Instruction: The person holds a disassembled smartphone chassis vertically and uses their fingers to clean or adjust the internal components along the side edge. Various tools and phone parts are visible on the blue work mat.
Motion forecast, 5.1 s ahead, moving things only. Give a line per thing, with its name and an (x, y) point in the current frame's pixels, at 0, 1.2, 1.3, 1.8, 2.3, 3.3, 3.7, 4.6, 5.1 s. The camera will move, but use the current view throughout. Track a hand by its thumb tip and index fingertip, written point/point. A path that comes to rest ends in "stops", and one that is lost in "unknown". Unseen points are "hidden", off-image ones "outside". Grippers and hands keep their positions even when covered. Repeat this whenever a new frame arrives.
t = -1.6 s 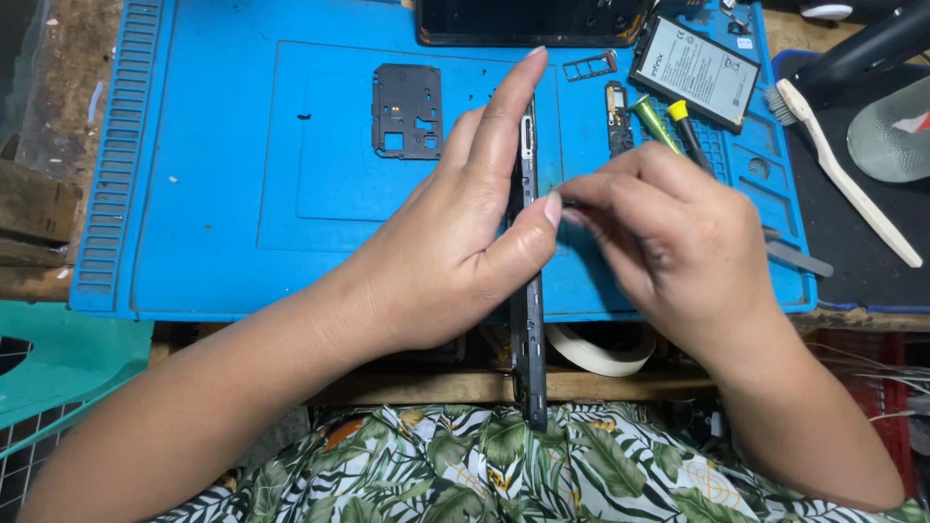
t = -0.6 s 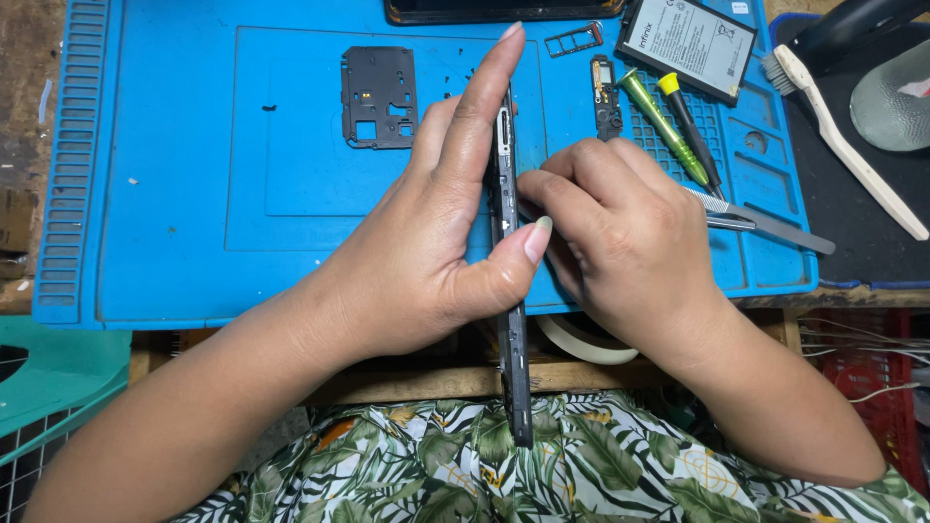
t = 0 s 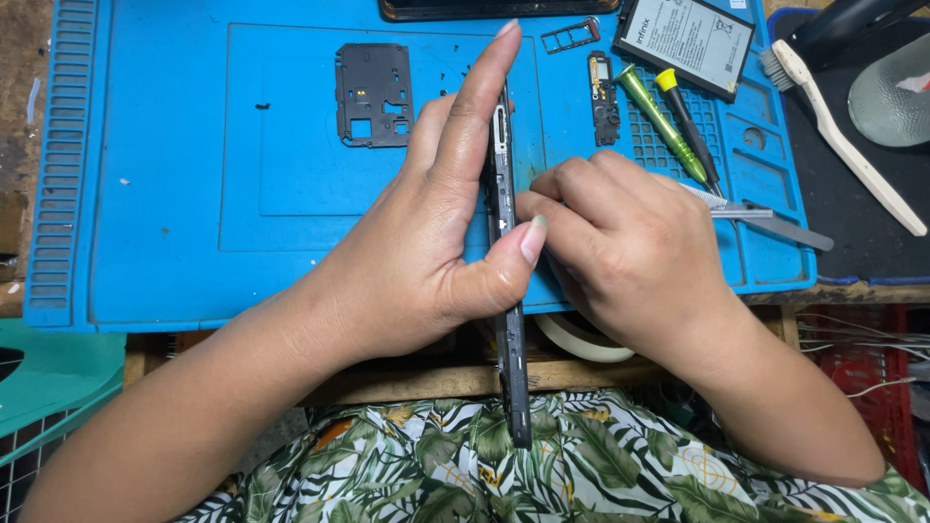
right hand: (537, 235)/(523, 202) (528, 201)/(524, 179) (527, 196)/(522, 177) (529, 203)/(521, 182) (532, 210)/(519, 188) (538, 214)/(524, 189) (541, 208)/(525, 184) (537, 212)/(521, 189) (543, 220)/(524, 194)

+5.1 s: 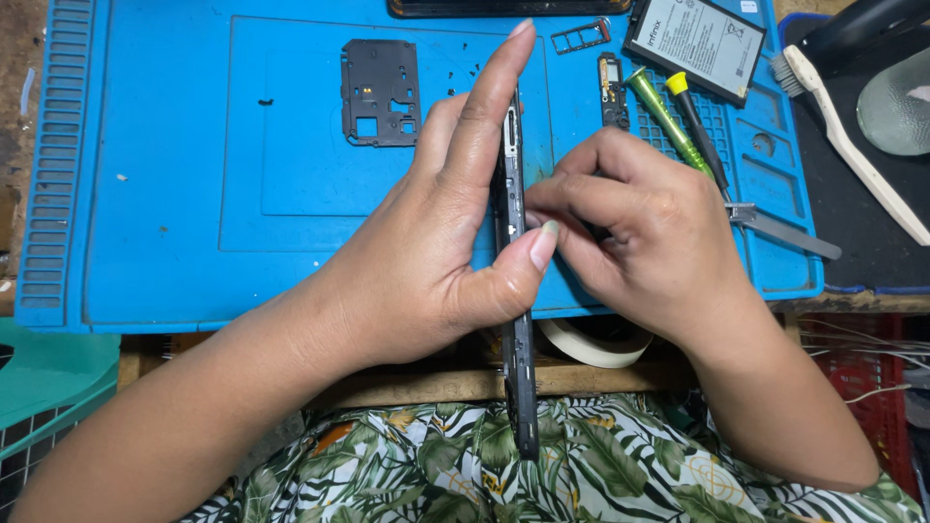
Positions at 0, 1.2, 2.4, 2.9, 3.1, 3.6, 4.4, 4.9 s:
left hand: (541, 255)/(493, 56) (543, 255)/(495, 57) (539, 257)/(492, 55) (537, 262)/(495, 58) (543, 263)/(494, 59) (565, 335)/(500, 52) (564, 375)/(506, 58) (557, 345)/(496, 53)
right hand: (551, 225)/(534, 199) (547, 249)/(536, 221) (549, 262)/(548, 244) (554, 267)/(547, 250) (542, 282)/(534, 258) (546, 290)/(536, 250) (549, 279)/(542, 258) (548, 280)/(534, 250)

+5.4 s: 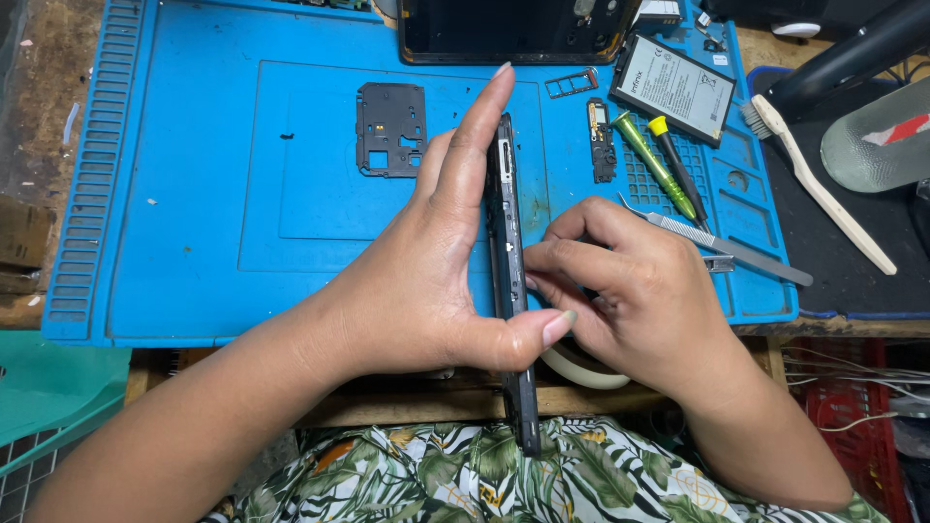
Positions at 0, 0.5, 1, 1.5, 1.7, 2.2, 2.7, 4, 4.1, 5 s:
black smartphone chassis: (513, 279) (509, 273) stops
left hand: (552, 333)/(491, 82) (548, 325)/(488, 81) (549, 319)/(498, 86) (560, 364)/(525, 108) (563, 356)/(521, 106) (556, 338)/(510, 101) stops
right hand: (536, 291)/(527, 256) (529, 281)/(526, 251) (532, 279)/(526, 250) (529, 279)/(527, 252) (533, 275)/(527, 248) (531, 272)/(530, 245) (539, 296)/(528, 261) (537, 300)/(526, 261) (539, 309)/(529, 274) (540, 322)/(530, 291)

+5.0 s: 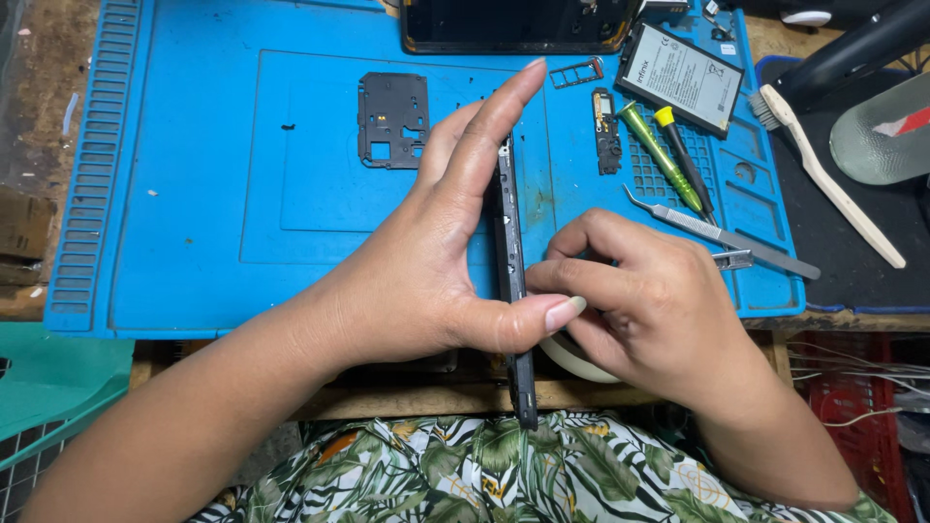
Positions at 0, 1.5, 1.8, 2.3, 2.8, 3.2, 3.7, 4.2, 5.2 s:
right hand: (545, 310)/(535, 278) (527, 255)/(524, 230) (530, 235)/(531, 219) (526, 235)/(528, 219) (533, 254)/(531, 232) (534, 264)/(535, 237) (546, 295)/(532, 260) (548, 305)/(535, 270) (549, 300)/(537, 272)

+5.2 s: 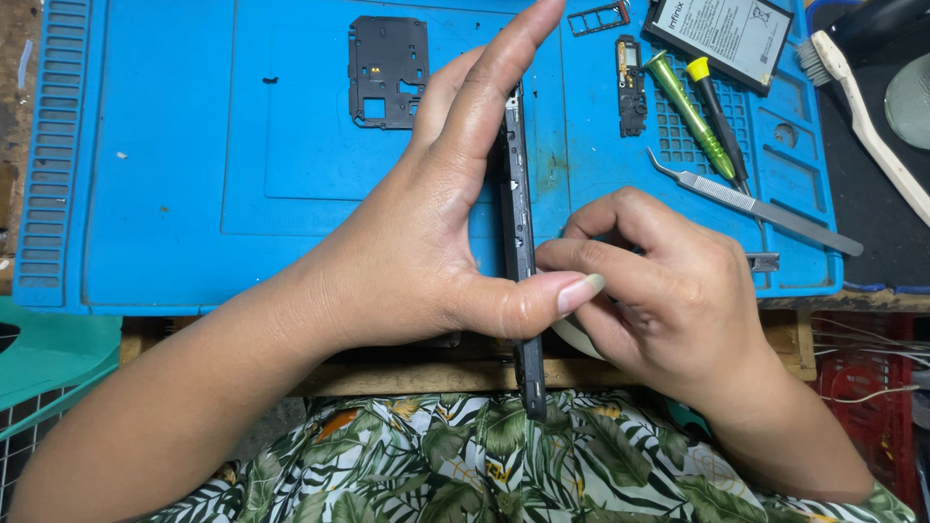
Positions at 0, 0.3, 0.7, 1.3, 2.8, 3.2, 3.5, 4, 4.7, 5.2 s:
left hand: (561, 308)/(525, 38) (560, 311)/(525, 40) (560, 310)/(523, 44) (560, 310)/(523, 44) (565, 305)/(528, 44) (564, 307)/(529, 41) (562, 308)/(531, 42) (563, 311)/(534, 37) (569, 319)/(591, 188) (524, 461)/(596, 154)
right hand: (557, 283)/(545, 252) (561, 292)/(547, 261) (559, 296)/(556, 277) (563, 294)/(550, 268) (562, 308)/(569, 296) (558, 316)/(564, 299) (559, 311)/(565, 295) (557, 313)/(560, 294) (549, 313)/(550, 293) (552, 314)/(539, 292)

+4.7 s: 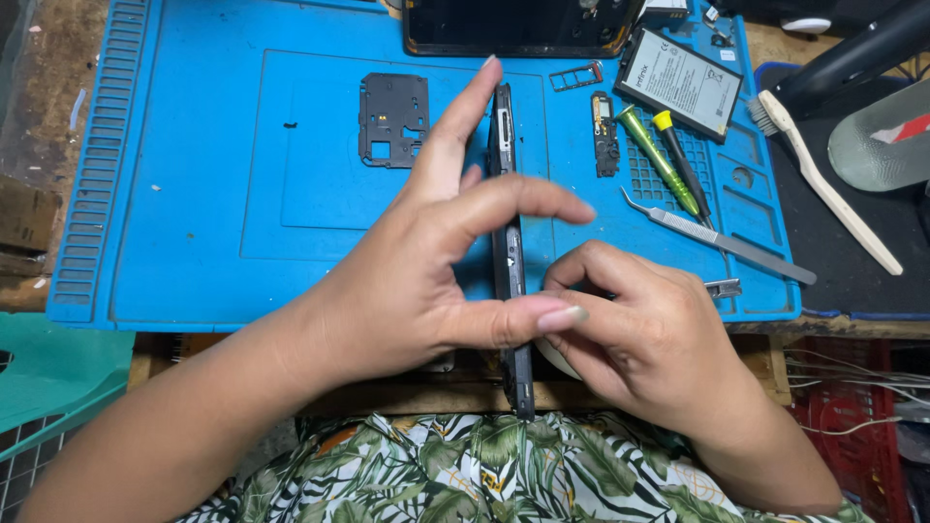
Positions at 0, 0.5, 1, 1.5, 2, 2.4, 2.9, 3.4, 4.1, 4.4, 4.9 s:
black smartphone chassis: (511, 250) (509, 249) (510, 217) (515, 217) (518, 216) (516, 214) (515, 217) stops
left hand: (556, 332)/(574, 216) (518, 468)/(575, 187) (515, 404)/(571, 157) (506, 400)/(576, 145) (512, 403)/(579, 160) (509, 401)/(571, 165) (510, 394)/(576, 167) (505, 396)/(570, 165) (506, 393)/(568, 171) stops
right hand: (540, 330)/(540, 311) (543, 331)/(530, 310) (544, 295)/(541, 268) (538, 288)/(533, 265) (551, 314)/(540, 291) (552, 307)/(537, 285) (551, 318)/(537, 300) (549, 333)/(538, 315) (550, 326)/(532, 305) (551, 327)/(536, 306) (558, 322)/(538, 301)

